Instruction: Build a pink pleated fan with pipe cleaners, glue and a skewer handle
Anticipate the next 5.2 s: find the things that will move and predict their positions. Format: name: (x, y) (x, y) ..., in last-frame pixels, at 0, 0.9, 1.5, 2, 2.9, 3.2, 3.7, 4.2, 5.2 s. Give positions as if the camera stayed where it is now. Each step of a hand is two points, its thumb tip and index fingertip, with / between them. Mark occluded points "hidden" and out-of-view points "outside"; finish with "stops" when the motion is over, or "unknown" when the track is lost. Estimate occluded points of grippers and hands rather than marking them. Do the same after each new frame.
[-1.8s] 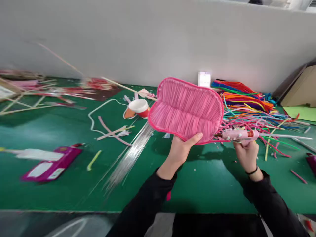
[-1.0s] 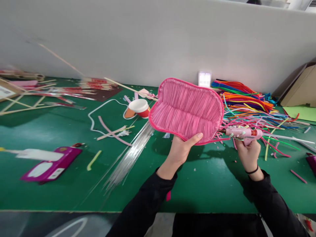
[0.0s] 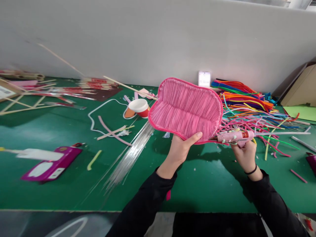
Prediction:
pink pleated fan with skewer handle: (186, 111) (186, 111) (178, 111) (178, 109) (178, 110) (179, 111) (181, 112) (183, 112) (204, 121)
pink hot glue gun: (237, 137) (239, 135) (242, 132) (235, 138) stops
left hand: (201, 132)/(194, 120) (201, 133)/(194, 122) (188, 121)/(183, 117) (192, 126)/(187, 118) (199, 133)/(195, 130) (200, 134)/(195, 132) (201, 134)/(196, 131) (200, 134)/(195, 128) (197, 131)/(195, 128)
right hand: (232, 140)/(243, 152) (235, 139)/(243, 149) (236, 136)/(243, 143) (225, 140)/(225, 134) (219, 131)/(223, 126) (220, 131)/(222, 125) (220, 136)/(220, 126) (218, 137)/(219, 124) (218, 136)/(214, 129)

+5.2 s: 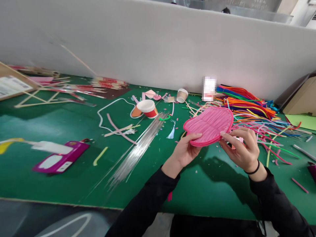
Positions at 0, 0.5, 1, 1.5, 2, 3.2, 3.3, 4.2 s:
pink pleated fan with skewer handle: (209, 125) (210, 123) (216, 98) (205, 84) (199, 88) (205, 88) (206, 88) (203, 89)
left hand: (202, 134)/(200, 131) (199, 133)/(200, 127) (211, 113)/(203, 111) (227, 115)/(214, 99) (224, 118)/(214, 106) (222, 115)/(212, 102) (223, 116)/(214, 103) (223, 118)/(215, 106)
right hand: (222, 140)/(220, 133) (225, 138)/(217, 139) (240, 129)/(248, 113) (244, 123)/(258, 104) (247, 119)/(256, 102) (256, 115)/(248, 103) (254, 115)/(250, 106) (259, 115)/(249, 110)

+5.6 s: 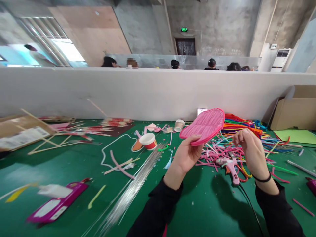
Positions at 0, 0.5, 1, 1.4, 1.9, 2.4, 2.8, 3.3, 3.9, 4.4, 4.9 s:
pink pleated fan with skewer handle: (204, 126) (212, 131) (213, 132) (212, 132) (211, 132) (213, 133) (209, 132) (209, 132) (207, 131) stops
left hand: (200, 137)/(198, 136) (205, 141)/(204, 138) (206, 143)/(204, 139) (207, 143)/(203, 140) (209, 144)/(206, 138) (209, 146)/(206, 140) (207, 144)/(205, 138) (209, 144)/(207, 137) (208, 145)/(207, 136) (210, 145)/(208, 135) (208, 143)/(204, 139)
right hand: (243, 130)/(242, 143) (224, 140)/(223, 139) (228, 141)/(223, 143) (229, 143)/(222, 146) (223, 147)/(224, 147) (228, 147)/(223, 150) (220, 151)/(223, 147) (222, 150)/(222, 147) (221, 150)/(224, 145) (223, 148)/(224, 152) (220, 150)/(219, 150)

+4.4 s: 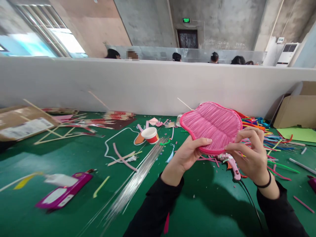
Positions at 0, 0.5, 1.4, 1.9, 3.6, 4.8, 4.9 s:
pink pleated fan with skewer handle: (211, 127) (210, 126) (206, 120) (206, 120) (202, 126) stops
left hand: (213, 141)/(211, 130) (211, 139)/(207, 134) (213, 138)/(208, 123) (216, 139)/(210, 124) (175, 116)/(165, 108) (188, 127)/(185, 128) (187, 126)/(184, 127)
right hand: (227, 144)/(227, 149) (223, 146)/(223, 146) (229, 135)/(226, 146) (231, 131)/(231, 144) (222, 138)/(224, 148) (225, 135)/(212, 147) (225, 135)/(212, 146)

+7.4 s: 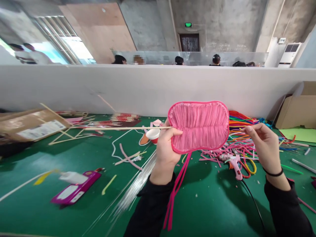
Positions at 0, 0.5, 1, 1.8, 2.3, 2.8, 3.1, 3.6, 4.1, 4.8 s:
pink pleated fan with skewer handle: (199, 126) (213, 148) (237, 142) (222, 138) (219, 119) (218, 117) (200, 118) (199, 121) (197, 127) (195, 127)
pink hot glue gun: (234, 162) (234, 162) (234, 162) (234, 162) (234, 162) (234, 162) (234, 162) (232, 161) (231, 159) (229, 154)
left hand: (180, 131)/(177, 126) (192, 120)/(200, 120) (170, 116)/(170, 108) (199, 136)/(200, 139) (195, 129)/(195, 129) (196, 133)/(190, 130) (192, 140)/(193, 140) (194, 145)/(195, 144) (197, 147)/(196, 151) (199, 148)/(198, 152)
right hand: (250, 126)/(247, 132) (230, 133)/(227, 133) (254, 124)/(251, 129) (241, 132)/(240, 124) unknown

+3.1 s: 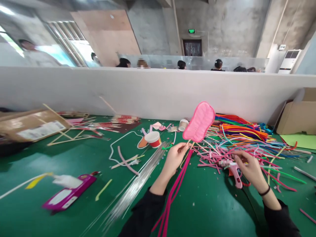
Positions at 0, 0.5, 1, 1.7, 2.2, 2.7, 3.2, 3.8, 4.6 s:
pink pleated fan with skewer handle: (199, 122) (199, 126) (197, 131) (195, 131) (203, 136) (201, 135) (194, 135) (192, 136) (186, 126)
pink hot glue gun: (234, 168) (232, 168) (231, 166) (229, 161) (231, 159) (231, 157) (240, 153) (233, 157) (241, 154)
left hand: (191, 145)/(192, 145) (193, 151)/(194, 150) (196, 152)/(195, 157) (198, 153)/(196, 157) (204, 157)/(202, 161) (202, 155)/(199, 160) (201, 154)/(199, 159) (203, 157)/(202, 159) (190, 151)/(192, 153)
right hand: (235, 155)/(232, 155) (228, 171)/(238, 176) (229, 172)/(236, 172) (229, 169)/(233, 164) (230, 166)/(235, 162) (229, 164)/(236, 162) (237, 157)/(245, 158) (230, 162)/(237, 161) (236, 158)/(244, 158)

